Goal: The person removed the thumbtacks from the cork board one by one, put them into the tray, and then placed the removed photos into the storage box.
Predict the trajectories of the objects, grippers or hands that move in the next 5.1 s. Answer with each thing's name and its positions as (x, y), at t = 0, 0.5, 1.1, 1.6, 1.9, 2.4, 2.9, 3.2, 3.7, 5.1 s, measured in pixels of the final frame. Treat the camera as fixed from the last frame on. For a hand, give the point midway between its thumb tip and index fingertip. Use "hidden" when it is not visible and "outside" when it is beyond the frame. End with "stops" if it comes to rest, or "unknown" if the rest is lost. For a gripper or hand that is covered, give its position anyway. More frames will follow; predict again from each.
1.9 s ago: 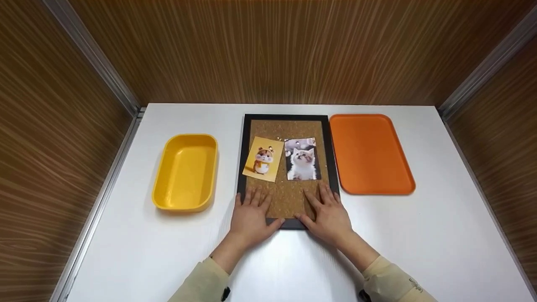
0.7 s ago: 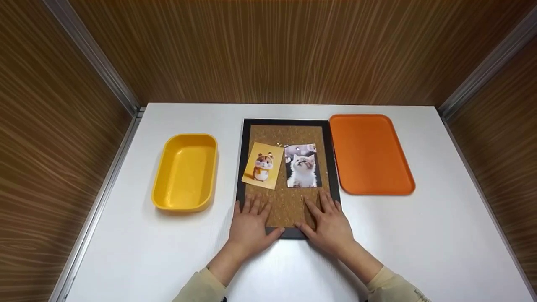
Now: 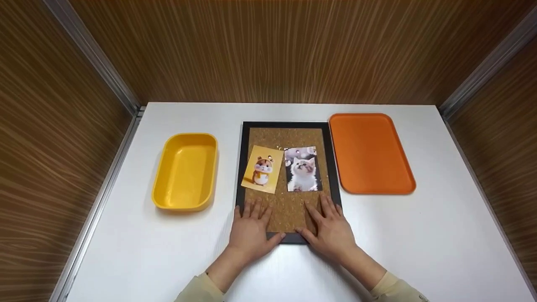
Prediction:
left hand: (281, 217) (282, 217) (282, 217) (290, 202) (298, 190) (306, 184) stops
right hand: (307, 213) (306, 213) (308, 213) (308, 213) (308, 214) (308, 214) (308, 213) (308, 213) (308, 213) (329, 166)

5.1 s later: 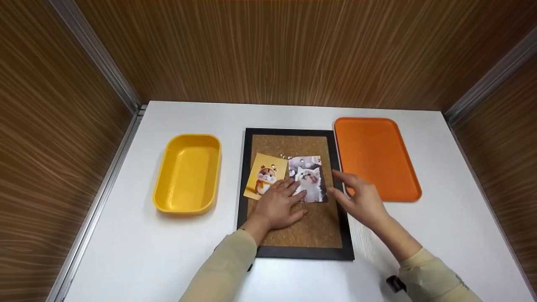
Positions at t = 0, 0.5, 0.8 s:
right hand: (335, 180) (333, 147) (328, 139)

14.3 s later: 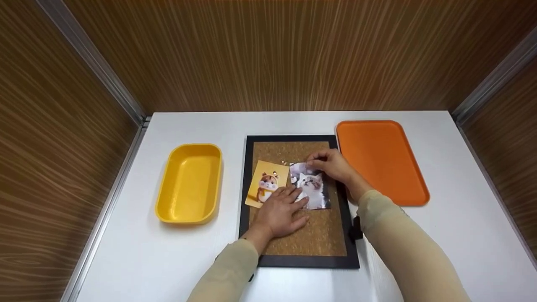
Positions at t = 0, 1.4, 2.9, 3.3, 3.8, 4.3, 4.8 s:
small metal thumbtack: (306, 162) (339, 151) (365, 159) (366, 161) (364, 166) (362, 168) (361, 170)
right hand: (312, 160) (345, 148) (370, 155) (371, 158) (368, 162) stops

